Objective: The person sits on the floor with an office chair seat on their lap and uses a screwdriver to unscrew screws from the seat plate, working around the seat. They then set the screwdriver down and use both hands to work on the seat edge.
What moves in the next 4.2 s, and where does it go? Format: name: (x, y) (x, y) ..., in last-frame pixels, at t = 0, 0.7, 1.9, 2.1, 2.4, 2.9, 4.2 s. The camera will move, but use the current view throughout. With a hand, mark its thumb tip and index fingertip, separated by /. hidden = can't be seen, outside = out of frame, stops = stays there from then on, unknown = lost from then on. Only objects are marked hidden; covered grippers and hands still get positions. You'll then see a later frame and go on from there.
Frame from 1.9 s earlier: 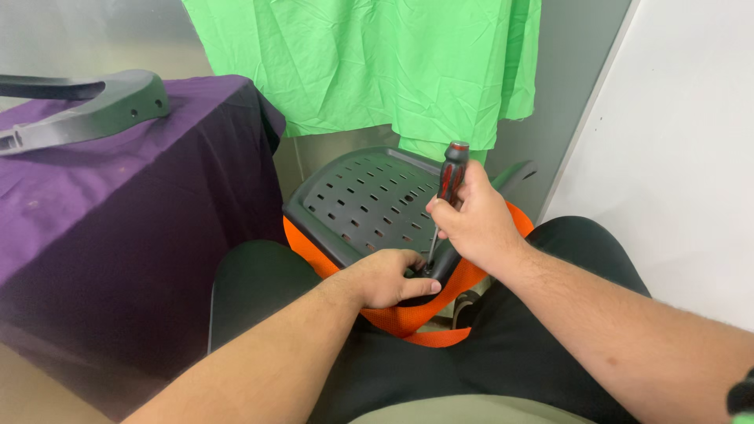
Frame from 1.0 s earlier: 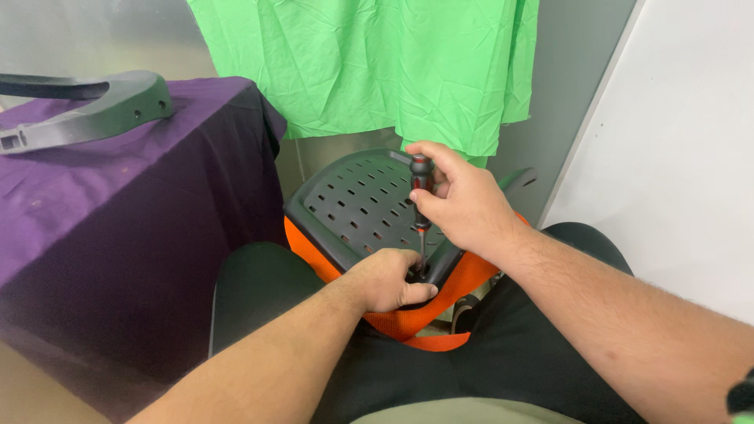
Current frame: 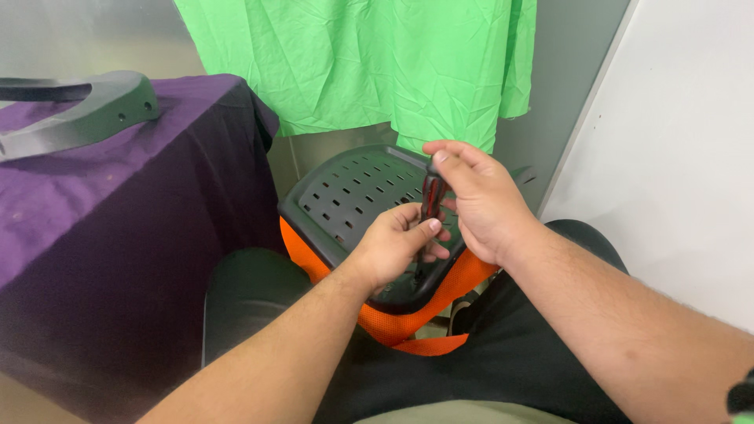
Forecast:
black and red screwdriver: (430, 210) (416, 212) (413, 212) (409, 213) (414, 212) (417, 209) (425, 207)
left hand: (437, 222)/(446, 219) (431, 291)/(421, 249) (411, 232)/(418, 219) (416, 253)/(418, 251) (422, 249)/(425, 246) (425, 247)/(424, 252) (420, 227)/(426, 218)
right hand: (442, 155)/(426, 153) (412, 183)/(401, 153) (410, 170)/(394, 156) (418, 169)/(394, 154) (405, 178)/(396, 156) (425, 171)/(403, 153) (435, 158)/(417, 146)

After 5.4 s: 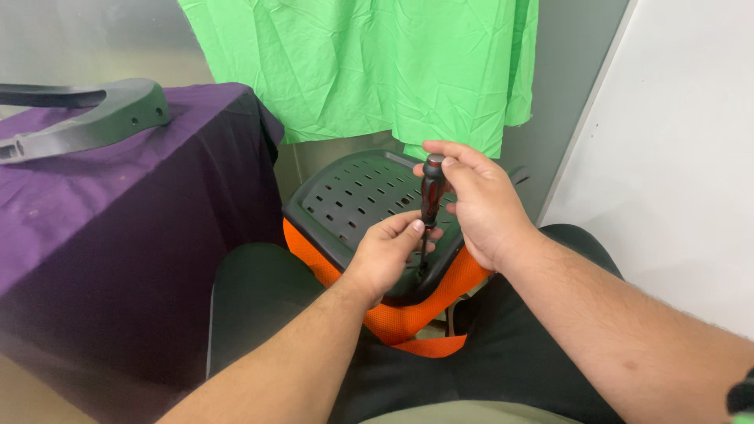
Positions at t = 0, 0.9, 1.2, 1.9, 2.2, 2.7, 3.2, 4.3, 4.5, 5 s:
left hand: (422, 226)/(432, 216) (425, 225)/(426, 218) (431, 228)/(428, 216) (425, 227)/(437, 223) (429, 227)/(439, 227) (427, 227)/(439, 233) (425, 227)/(439, 230) (432, 234)/(438, 233) (429, 235)/(439, 235) (429, 275)/(417, 273)
right hand: (449, 163)/(426, 151) (436, 159)/(421, 157) (434, 156)/(419, 161) (449, 158)/(430, 169) (450, 156)/(428, 175) (454, 158)/(433, 173) (453, 160)/(432, 173) (442, 158)/(422, 166) (450, 157)/(435, 156) (426, 166)/(417, 157)

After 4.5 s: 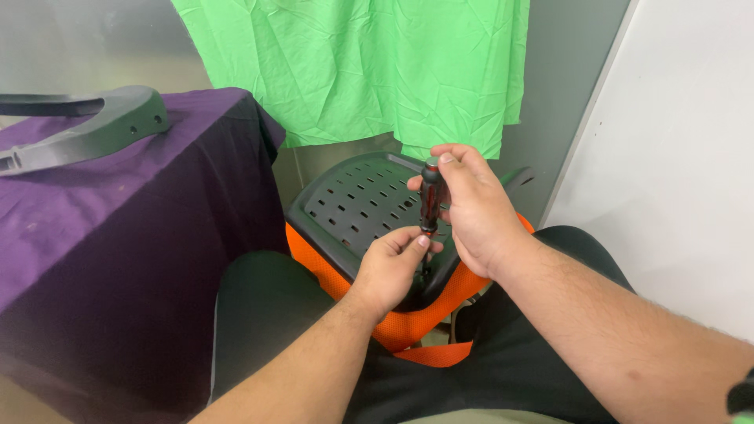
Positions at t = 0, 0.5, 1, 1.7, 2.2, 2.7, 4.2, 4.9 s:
left hand: (428, 238)/(438, 237) (429, 278)/(418, 276) (424, 280)/(416, 276) (423, 280)/(421, 270) (423, 281)/(420, 274) (422, 281)/(420, 275) (420, 282)/(413, 277) (422, 280)/(421, 273)
right hand: (448, 160)/(432, 159) (424, 169)/(415, 161) (428, 162)/(404, 150) (428, 165)/(409, 157) (424, 172)/(411, 166) (431, 163)/(412, 155) (435, 166)/(412, 152) (431, 170)/(408, 156)

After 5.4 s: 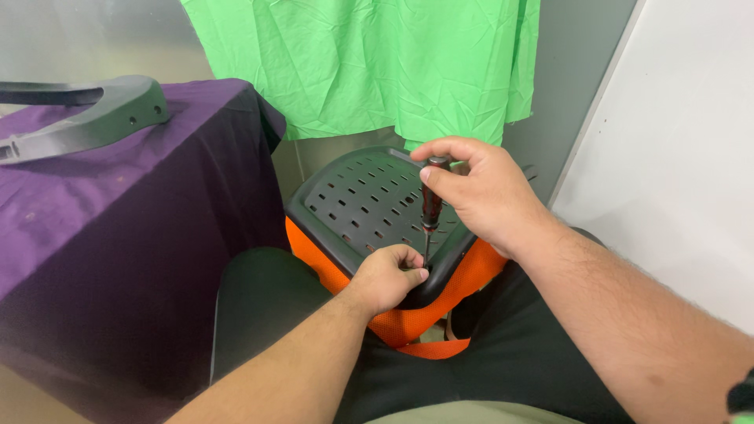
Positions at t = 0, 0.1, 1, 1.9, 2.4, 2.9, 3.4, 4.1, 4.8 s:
right hand: (427, 176)/(414, 164) (432, 169)/(415, 143) (424, 165)/(411, 157) (426, 164)/(408, 149) (429, 160)/(415, 151) (425, 162)/(414, 148) (437, 150)/(416, 135) (431, 158)/(411, 145) (431, 159)/(417, 143)

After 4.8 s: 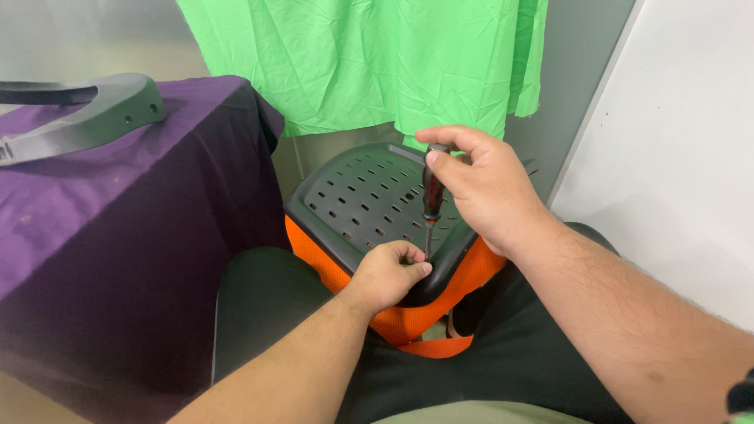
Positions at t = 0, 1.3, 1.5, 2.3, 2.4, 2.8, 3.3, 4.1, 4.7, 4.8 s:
left hand: (426, 271)/(419, 265) (429, 267)/(426, 263) (428, 270)/(421, 265) (431, 268)/(431, 258) (429, 268)/(427, 262) (426, 267)/(421, 261) (429, 265)/(431, 257) (426, 269)/(420, 259) (425, 225)/(437, 221) (427, 225)/(437, 225)
right hand: (431, 157)/(417, 141) (437, 151)/(419, 127) (426, 162)/(415, 141) (436, 149)/(416, 135) (430, 158)/(416, 141) (431, 152)/(417, 138) (433, 151)/(417, 135) (432, 145)/(408, 127) (436, 146)/(413, 133) (421, 152)/(410, 134)

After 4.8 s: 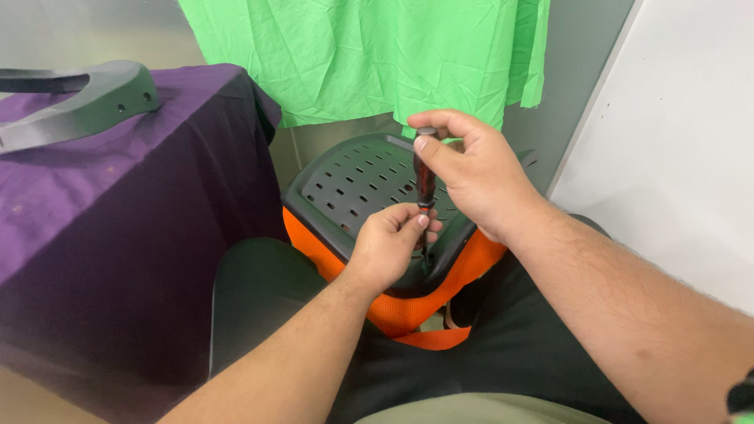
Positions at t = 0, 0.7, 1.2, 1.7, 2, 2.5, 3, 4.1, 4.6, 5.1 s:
left hand: (425, 217)/(436, 218) (429, 258)/(429, 250) (425, 257)/(420, 251) (432, 256)/(433, 248) (430, 258)/(433, 247) (429, 259)/(421, 257) (429, 256)/(428, 249) (428, 255)/(422, 251) (427, 252)/(428, 243) (429, 252)/(430, 244)
right hand: (420, 142)/(408, 124) (421, 150)/(411, 131) (432, 135)/(412, 112) (424, 146)/(414, 129) (424, 140)/(414, 121) (435, 129)/(410, 112) (424, 136)/(414, 119) (436, 138)/(419, 118) (422, 143)/(418, 113) (417, 150)/(415, 115)

